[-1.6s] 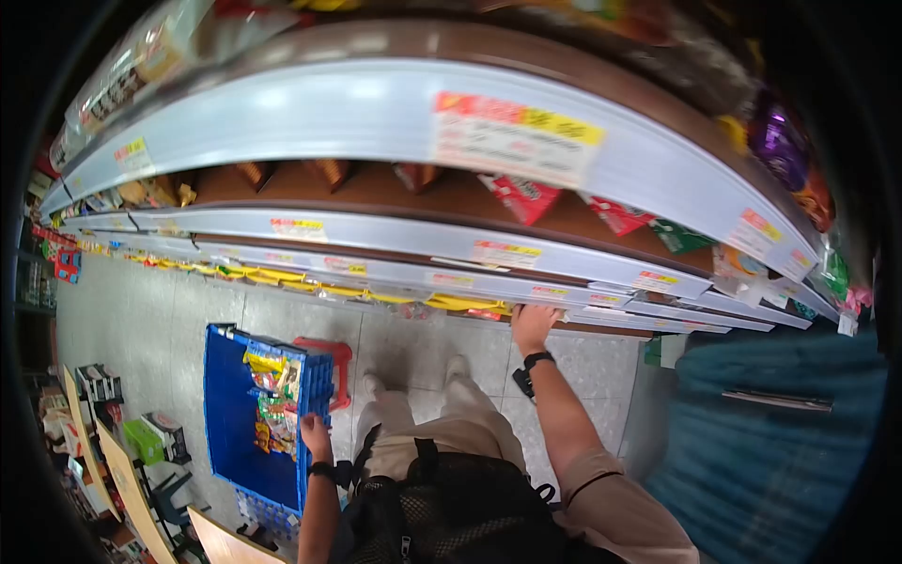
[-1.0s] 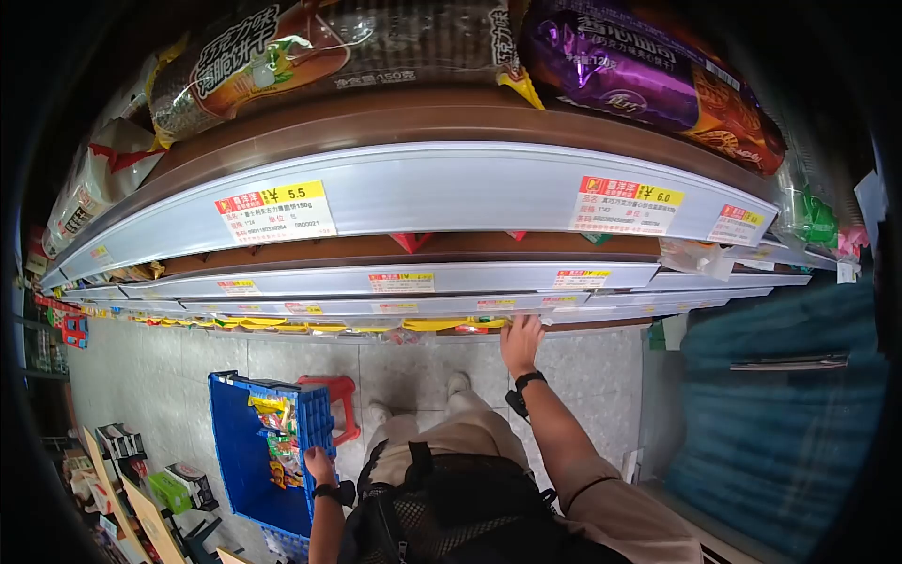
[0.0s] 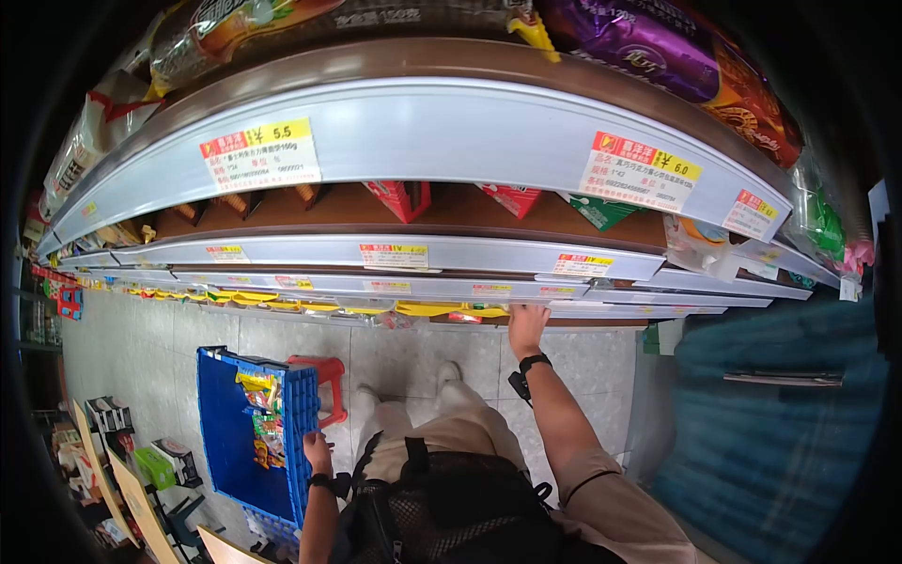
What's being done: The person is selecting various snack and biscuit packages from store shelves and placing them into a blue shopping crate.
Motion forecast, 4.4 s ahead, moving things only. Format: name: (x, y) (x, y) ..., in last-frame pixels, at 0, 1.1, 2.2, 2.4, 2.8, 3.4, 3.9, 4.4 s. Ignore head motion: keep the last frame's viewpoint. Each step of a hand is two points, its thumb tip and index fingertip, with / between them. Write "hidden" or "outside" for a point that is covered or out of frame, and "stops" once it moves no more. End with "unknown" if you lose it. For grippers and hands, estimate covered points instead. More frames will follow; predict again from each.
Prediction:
cream pouch with green dinosaur: hidden hidden (501, 313) (499, 311) (493, 337) (362, 392) (282, 445) hidden
cream pouch with green dinosaur: hidden hidden hidden hidden hidden hidden (492, 330) (271, 442)
left hand: (319, 435)/(319, 432) (319, 441)/(318, 439) (323, 448)/(324, 445) (322, 449)/(324, 447) (321, 425)/(325, 425) (346, 395)/(353, 389) (268, 455)/(276, 446) (250, 446)/(252, 431)
right hand: (515, 311)/(514, 302) (528, 290)/(525, 291) (522, 312)/(533, 308) (522, 302)/(533, 304) (515, 344)/(529, 343) (487, 330)/(490, 330) (523, 340)/(521, 335) (259, 428)/(264, 427)

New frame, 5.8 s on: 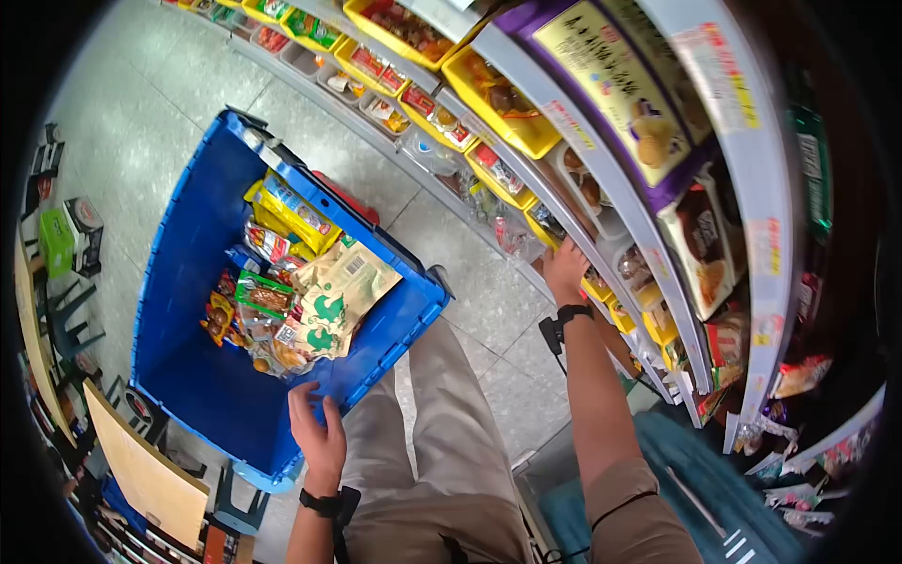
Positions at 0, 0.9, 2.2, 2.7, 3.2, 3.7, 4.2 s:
clear packet of dark snack: hidden (540, 264) (361, 273) (366, 279) stops
clear packet of dark snack: hidden hidden (544, 215) (543, 215) (554, 316) (338, 366) (348, 339)
left hand: (327, 400)/(319, 386) (514, 314)/(503, 295) (359, 296)/(338, 277) (326, 328)/(319, 319) (362, 367)/(353, 352) (338, 382)/(339, 373) (344, 315)/(342, 308)
right hand: (554, 250)/(573, 231) (541, 279)/(542, 265) (534, 222)/(561, 210) (536, 231)/(552, 217) (532, 320)/(537, 311) (455, 429)/(446, 407) (595, 480)/(583, 475)

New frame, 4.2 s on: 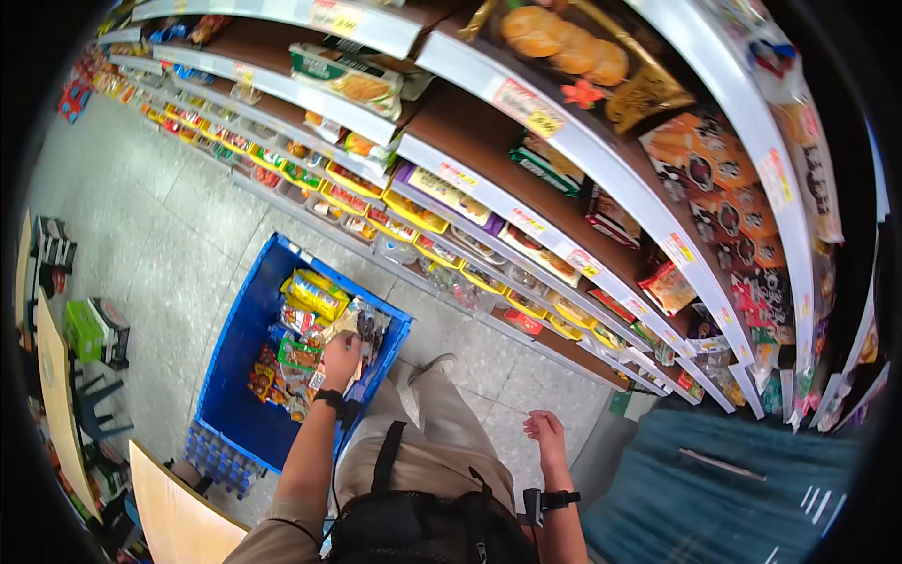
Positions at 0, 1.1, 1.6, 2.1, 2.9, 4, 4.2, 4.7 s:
small pale green-patterned snack packet: hidden hidden hidden hidden (471, 313) (372, 352) (378, 353) (316, 356)
left hand: (357, 337)/(355, 336) (500, 238)/(497, 225) (496, 257)/(490, 244) (507, 277)/(507, 259) (451, 300)/(473, 302) (348, 335)/(368, 329) (369, 357)/(364, 343) (326, 363)/(317, 355)
right hand: (538, 412)/(530, 413) (597, 421)/(590, 423) (592, 397)/(586, 399) (585, 400)/(579, 402) (563, 353)/(556, 353) (393, 352)/(391, 341) (398, 354)/(397, 345) (443, 374)/(438, 370)

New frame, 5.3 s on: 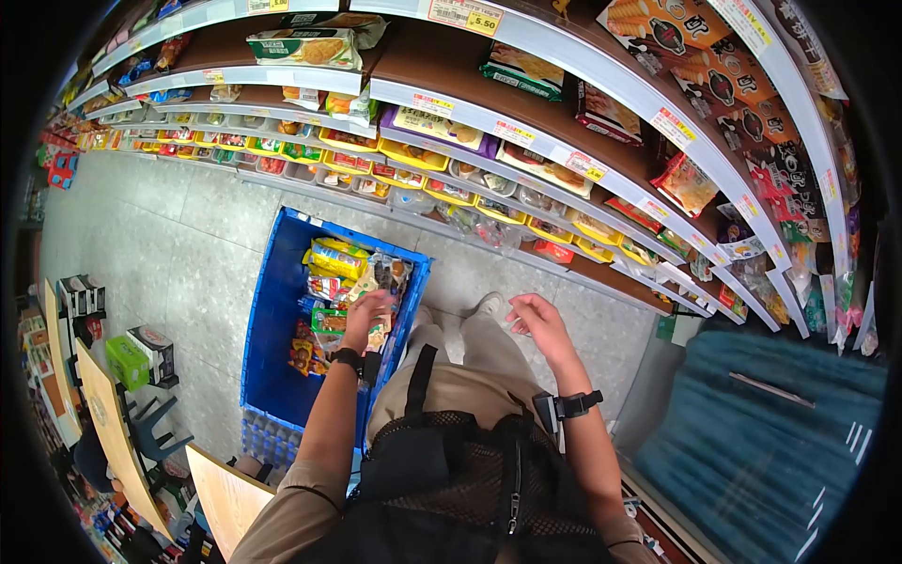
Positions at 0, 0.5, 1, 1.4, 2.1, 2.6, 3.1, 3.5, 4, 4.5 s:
white snack packet with red lettering: hidden hidden hidden hidden hidden hidden (598, 249) (610, 335) (602, 444) (483, 395)
left hand: (376, 298)/(384, 292) (328, 342)/(332, 340) (334, 319)/(340, 323) (375, 277)/(381, 279) (510, 326)/(513, 328) (461, 419)/(465, 421) (463, 423)/(466, 423) (541, 379)/(542, 378) (599, 456)/(604, 442) (490, 408)/(488, 398)
right hand: (519, 303)/(511, 304) (537, 309)/(533, 309) (566, 391)/(561, 392) (630, 393)/(622, 394) (622, 293)/(621, 286) (597, 257)/(599, 249) (603, 250)/(604, 243) (610, 345)/(616, 337) (609, 473)/(622, 461) (630, 450)/(631, 450)

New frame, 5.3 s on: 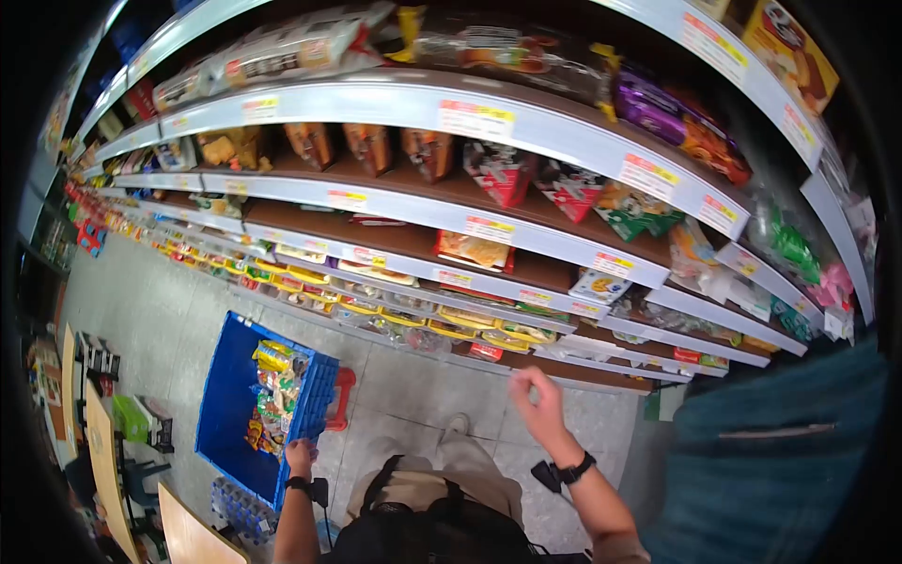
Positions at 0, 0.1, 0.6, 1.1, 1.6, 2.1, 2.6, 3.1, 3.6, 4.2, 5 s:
orange NBA wafer roll box: (428, 152) (428, 152) (428, 152) (428, 152) (428, 152) (428, 152) (420, 158) (421, 169) (408, 206) (403, 272) (400, 275)
left hand: (302, 438)/(306, 439) (299, 428)/(302, 430) (297, 352)/(300, 355) (291, 343)/(293, 348) (252, 335)/(257, 335) (253, 320)/(257, 321) (274, 314)/(280, 315) (281, 301)/(285, 302) (288, 249)/(288, 240) (316, 138)/(275, 114) (310, 142)/(280, 117)
right hand: (514, 384)/(516, 383) (507, 369)/(509, 367) (532, 359)/(529, 359) (521, 353)/(519, 352) (570, 205)/(596, 208) (439, 179)/(471, 178) (414, 155)/(444, 165) (421, 169)/(442, 175) (387, 250)/(407, 243) (399, 309)/(421, 307) (398, 310)/(419, 309)

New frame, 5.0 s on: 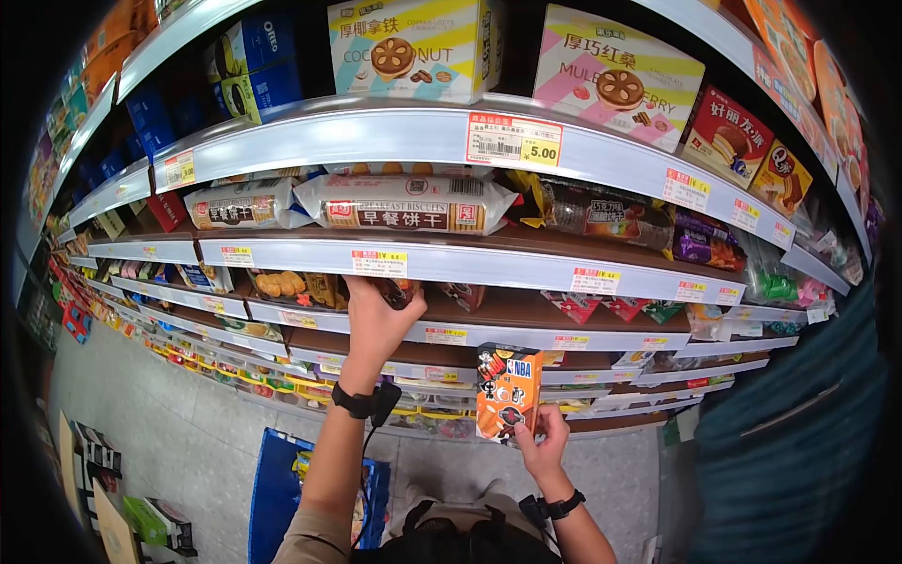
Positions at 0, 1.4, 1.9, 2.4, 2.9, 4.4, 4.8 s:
orange NBA wafer roll box: (507, 393) (506, 398) (435, 402) (375, 412) (296, 428) hidden hidden
orange NBA wafer roll box: (395, 292) (397, 303) (399, 420) (344, 386) hidden hidden hidden
orange NBA wafer roll box: (462, 296) (462, 296) (462, 296) (462, 296) (453, 286) (467, 274) (467, 274)
left hand: (418, 288)/(374, 258) (415, 310)/(373, 270) (426, 425)/(393, 392) (359, 429)/(359, 412) (294, 446)/(286, 444) (319, 466)/(324, 478) (318, 507)/(314, 511)
right hand: (517, 423)/(532, 418) (515, 426)/(528, 421) (463, 433)/(467, 422) (486, 314)/(514, 300) (465, 302)/(481, 293) (480, 462)/(484, 457) (474, 472)/(474, 469)

